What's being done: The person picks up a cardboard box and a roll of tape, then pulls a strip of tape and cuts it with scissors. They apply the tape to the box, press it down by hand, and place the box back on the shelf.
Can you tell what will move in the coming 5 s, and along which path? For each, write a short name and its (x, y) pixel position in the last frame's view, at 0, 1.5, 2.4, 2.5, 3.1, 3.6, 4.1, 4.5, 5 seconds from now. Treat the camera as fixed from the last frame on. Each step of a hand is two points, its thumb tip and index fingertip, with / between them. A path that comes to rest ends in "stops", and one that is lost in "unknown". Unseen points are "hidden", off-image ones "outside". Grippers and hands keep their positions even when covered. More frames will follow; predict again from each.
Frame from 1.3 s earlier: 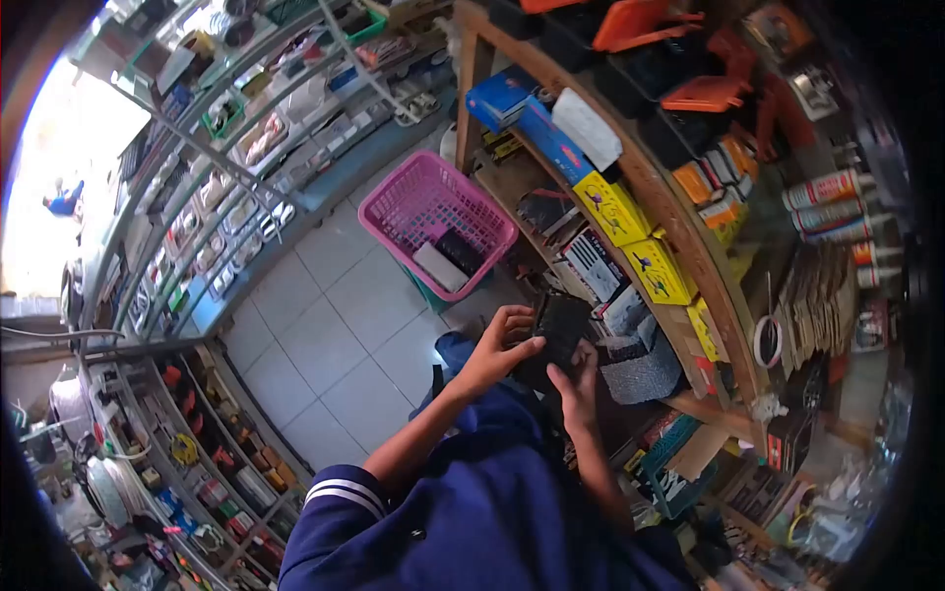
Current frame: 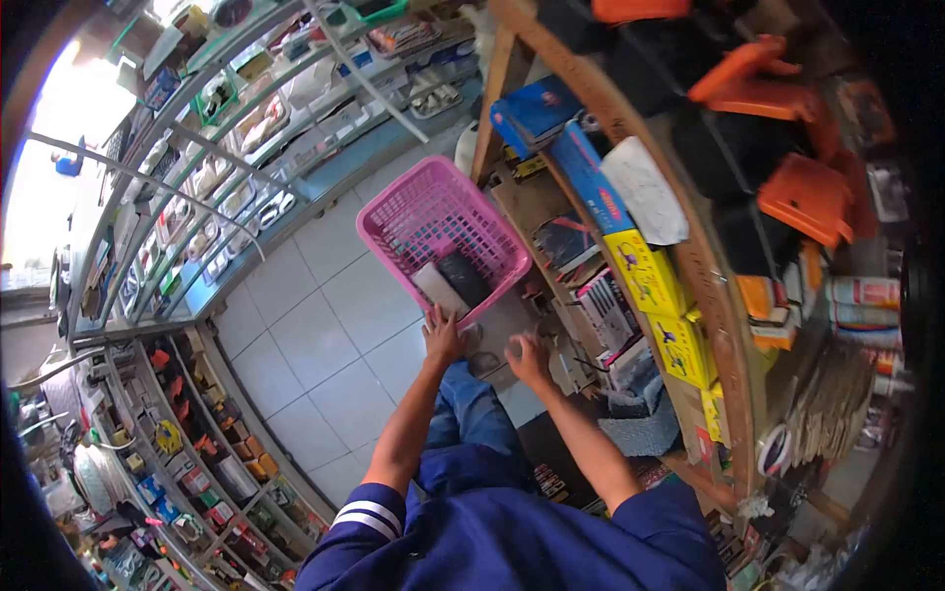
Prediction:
small brown cardboard box: hidden (864, 425) (665, 536) (659, 537) (678, 589) outside (627, 586) (638, 572) (673, 551)
left hand: (468, 337)/(453, 310) (477, 375)/(480, 365) (651, 547)/(695, 460) (641, 527)/(669, 462) outside/(697, 584) outside (577, 585)/(625, 585) (601, 582)/(641, 574) (658, 561)/(678, 531)
right hand: (505, 351)/(512, 339) (849, 449)/(850, 458) (693, 540)/(707, 540) (697, 557)/(721, 532) outside/(700, 582) outside outside/(649, 586) (731, 557)/(731, 551) (746, 517)/(752, 517)

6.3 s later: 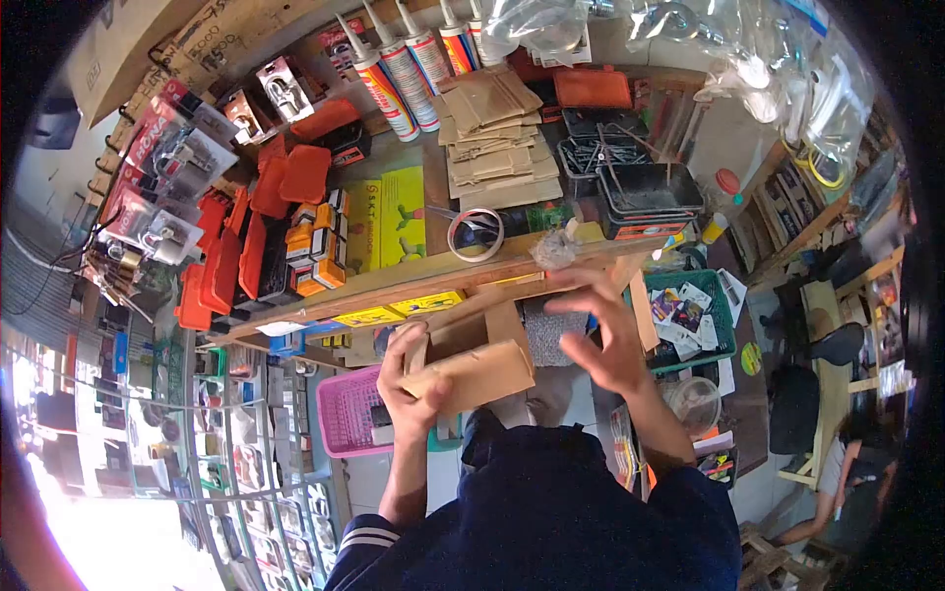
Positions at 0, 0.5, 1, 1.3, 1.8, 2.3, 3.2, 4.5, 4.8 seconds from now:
small brown cardboard box: (470, 362) (466, 399) (475, 404) (486, 407) (488, 407) (484, 386) (385, 225) stops
roll of clear tape: (475, 235) (475, 235) (475, 235) (475, 235) (475, 235) (475, 235) (479, 232) (513, 382) (548, 366)
left hand: (444, 381)/(416, 328) (481, 435)/(434, 427) (483, 436)/(442, 395) (493, 444)/(455, 395) (499, 443)/(465, 407) (493, 426)/(472, 385) (373, 243)/(350, 201) (492, 404)/(493, 349) (512, 400)/(492, 350)
right hand: (558, 335)/(557, 304) (509, 385)/(526, 329) (516, 433)/(515, 373) (520, 420)/(525, 372) (527, 398)/(529, 372) (522, 368)/(528, 351) (478, 266)/(480, 256) (529, 393)/(520, 374) (589, 381)/(598, 340)

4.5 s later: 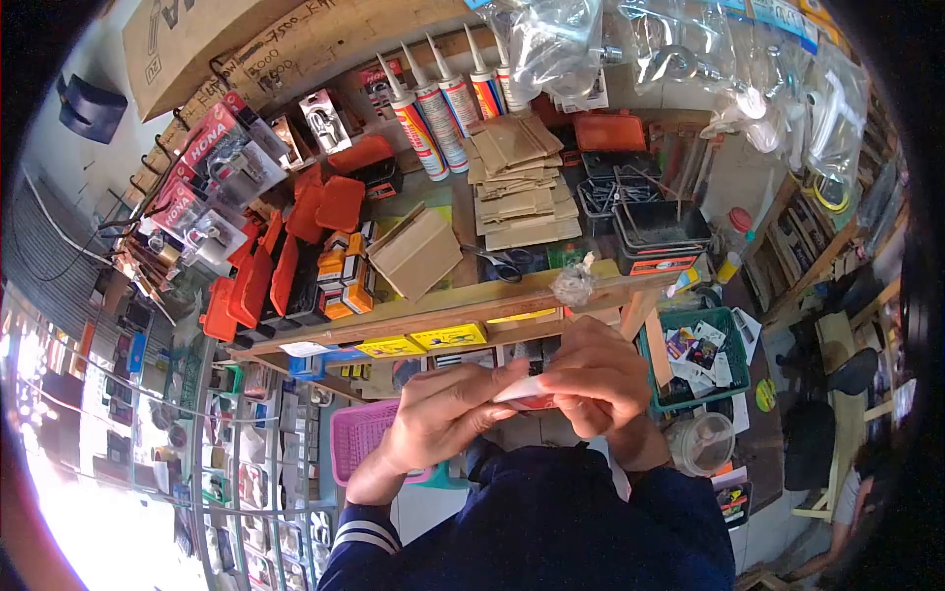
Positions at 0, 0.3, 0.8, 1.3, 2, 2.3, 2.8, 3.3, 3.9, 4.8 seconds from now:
roll of clear tape: (532, 393) (564, 378) (543, 408) (529, 427) (507, 413) (501, 418) (517, 420) (535, 400) (528, 414) (521, 485)
left hand: (511, 414)/(514, 358) (530, 411)/(513, 362) (527, 429)/(519, 395) (513, 442)/(528, 416) (501, 431)/(481, 412) (495, 431)/(493, 401) (496, 432)/(487, 409) (511, 384)/(502, 379) (502, 399)/(493, 386) (528, 470)/(521, 453)
right hand: (547, 396)/(539, 378) (602, 388)/(611, 350) (557, 410)/(567, 388) (533, 442)/(538, 418) (514, 431)/(515, 408) (512, 430)/(511, 406) (520, 427)/(518, 405) (535, 395)/(532, 374) (536, 385)/(533, 375) (531, 378)/(522, 349)

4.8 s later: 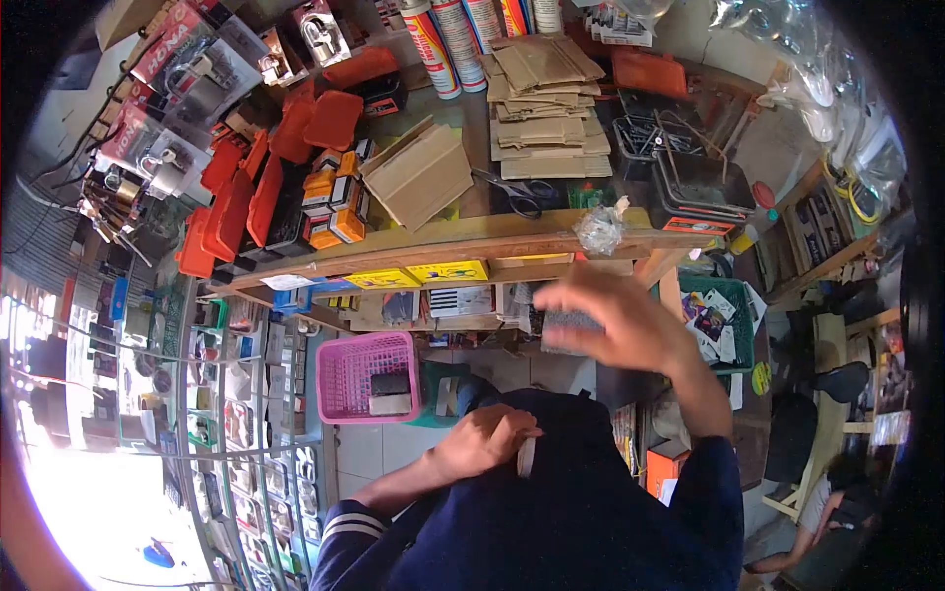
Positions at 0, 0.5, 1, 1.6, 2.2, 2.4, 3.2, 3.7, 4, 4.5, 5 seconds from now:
roll of clear tape: (526, 455) (517, 455) (516, 460) (523, 456) (524, 458) (528, 459) (536, 455) (536, 455) (535, 452) (527, 427) (481, 257)
black-handled scissors: (511, 191) (503, 188) (582, 199) (601, 435) (593, 441) (578, 436) (574, 428) (576, 426) (587, 420) (572, 230) (501, 181)
left hand: (532, 435)/(527, 419) (518, 431)/(507, 421) (517, 426)/(504, 412) (531, 417)/(524, 402) (530, 418)/(522, 407) (535, 419)/(529, 407) (546, 412)/(539, 399) (548, 410)/(542, 397) (541, 397)/(535, 385) (529, 451)/(513, 377) (493, 281)/(435, 195)
right hand: (552, 338)/(544, 302) (523, 191)/(518, 181) (613, 233)/(607, 187) (633, 458)/(603, 428) (629, 472)/(608, 434) (617, 469)/(595, 429) (607, 465)/(589, 421) (609, 462)/(591, 423) (619, 450)/(606, 414) (578, 261)/(602, 239) (522, 180)/(522, 182)

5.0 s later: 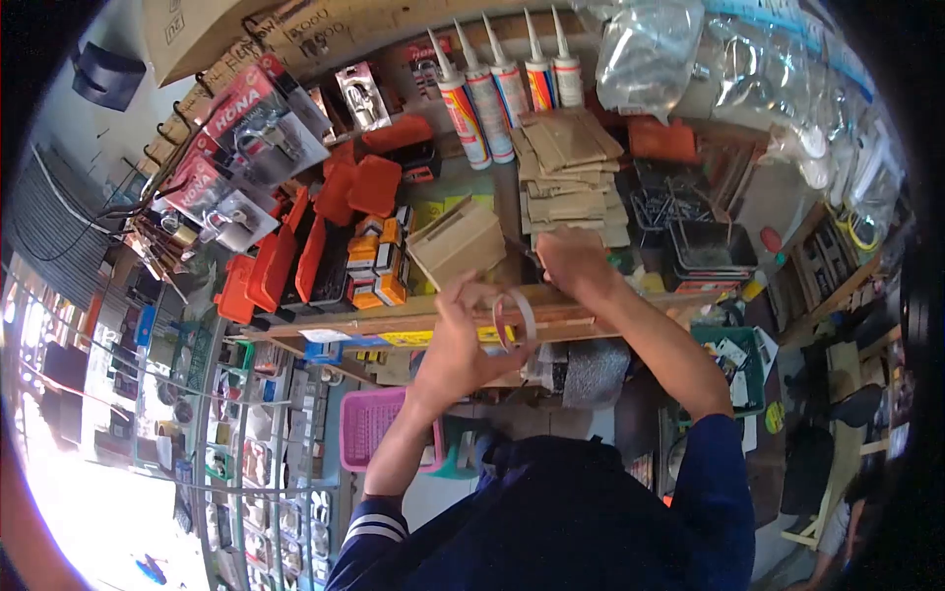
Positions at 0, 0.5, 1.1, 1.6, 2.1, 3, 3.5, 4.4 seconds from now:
small brown cardboard box: (456, 245) (456, 245) (456, 245) (456, 245) (450, 244) (455, 243) (456, 242) (501, 296)
roll of clear tape: (512, 322) (533, 278) (526, 269) stops
left hand: (527, 346)/(479, 272) (559, 295)/(533, 238) (513, 344)/(493, 268) (505, 283)/(463, 220) (479, 252)/(466, 209) (462, 256)/(458, 207) (458, 250)/(461, 209) (495, 349)/(537, 296)
right hand: (550, 253)/(550, 254) (616, 287)/(621, 263) (526, 269)/(546, 230) (560, 243)/(589, 231) (579, 238)/(602, 219) (527, 253)/(534, 230) (555, 264)/(561, 241) (598, 311)/(568, 219)

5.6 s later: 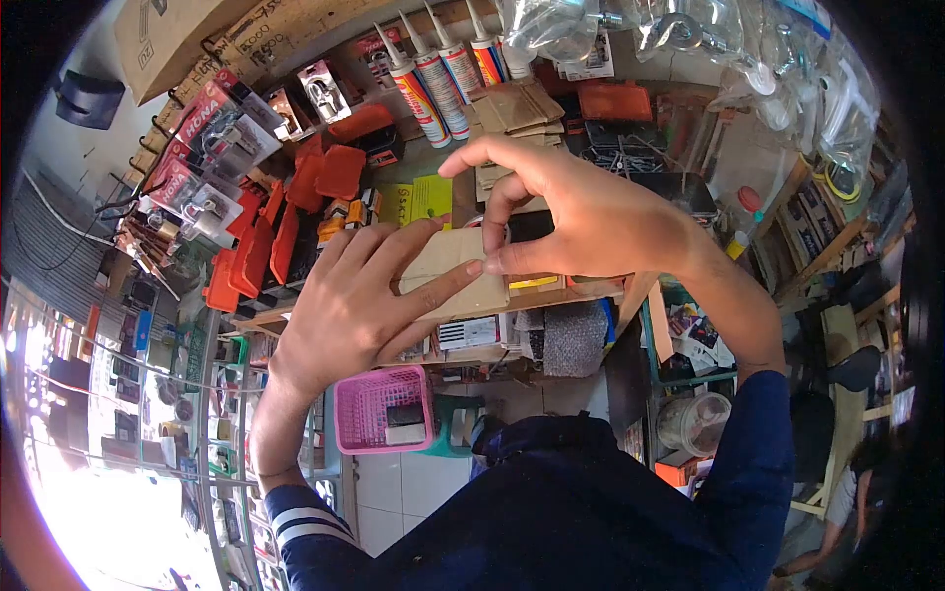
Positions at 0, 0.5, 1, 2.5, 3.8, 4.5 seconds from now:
small brown cardboard box: (447, 275) (452, 274) (442, 268) (521, 294) (478, 259) (392, 234)
left hand: (433, 323)/(473, 268) (440, 316)/(480, 269) (411, 313)/(462, 273) (512, 398)/(488, 301) (489, 308)/(431, 265) (405, 258)/(378, 242)
right hand: (499, 261)/(454, 177) (499, 268)/(444, 145) (483, 264)/(440, 130) (510, 383)/(504, 303) (437, 324)/(437, 272) (454, 360)/(438, 312)

